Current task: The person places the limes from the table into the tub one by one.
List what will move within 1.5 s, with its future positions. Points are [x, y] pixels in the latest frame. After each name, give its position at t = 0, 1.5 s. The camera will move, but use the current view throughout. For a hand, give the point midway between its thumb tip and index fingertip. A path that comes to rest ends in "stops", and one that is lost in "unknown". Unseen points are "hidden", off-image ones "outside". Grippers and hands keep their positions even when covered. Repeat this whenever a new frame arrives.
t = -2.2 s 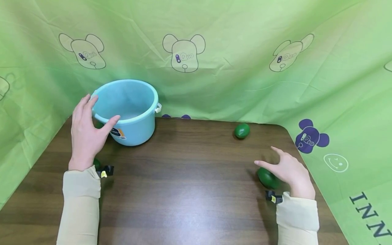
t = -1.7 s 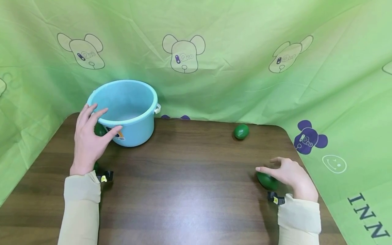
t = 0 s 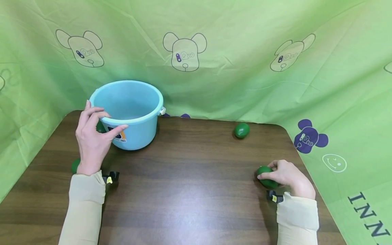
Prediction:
light blue plastic tub: [127, 114] [168, 129]
left hand: [127, 124] [161, 136]

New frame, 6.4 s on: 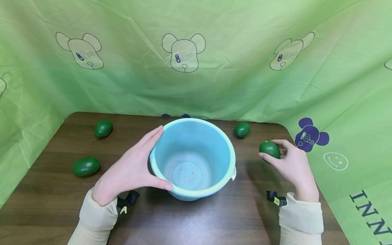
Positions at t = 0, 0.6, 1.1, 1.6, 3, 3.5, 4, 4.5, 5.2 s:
green lime: [269, 152] [268, 147] [266, 143] [264, 142] [259, 136] [259, 135] [256, 133] [251, 132] [244, 133]
right hand: [277, 147] [275, 143] [273, 140] [272, 140] [266, 134] [267, 133] [264, 131] [259, 130] [251, 131]

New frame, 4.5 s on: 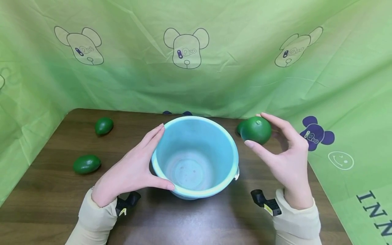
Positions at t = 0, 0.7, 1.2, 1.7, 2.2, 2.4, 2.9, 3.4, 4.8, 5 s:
green lime: [256, 131] [250, 132] [237, 137] [222, 141] [212, 146] [208, 148] [200, 152] [197, 156] [190, 174] [175, 171]
right hand: [265, 129] [257, 130] [244, 136] [230, 141] [220, 146] [215, 149] [209, 152] [205, 155] [198, 165] [199, 164]

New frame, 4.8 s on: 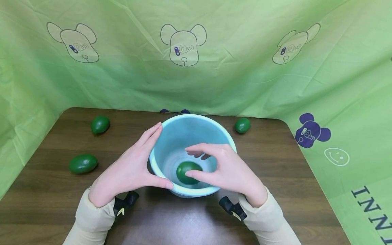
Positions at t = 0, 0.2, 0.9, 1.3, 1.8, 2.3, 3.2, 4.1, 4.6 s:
green lime: [189, 173] [174, 169] stops
right hand: [197, 164] [197, 162] [198, 162] [201, 159] [214, 150] [224, 142] [239, 133] [246, 124] [250, 119]

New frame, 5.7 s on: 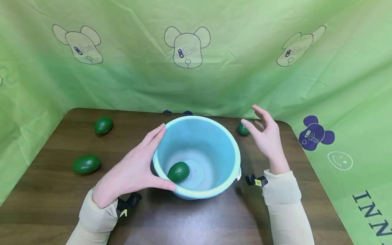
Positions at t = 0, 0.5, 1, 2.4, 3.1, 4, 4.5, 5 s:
green lime: [244, 128] [244, 128] [244, 128] [245, 127] [245, 127] [244, 125] [246, 121] [246, 120]
right hand: [259, 113] [262, 111] [262, 112] [257, 120] [251, 123] [252, 121] [254, 118] [254, 116]

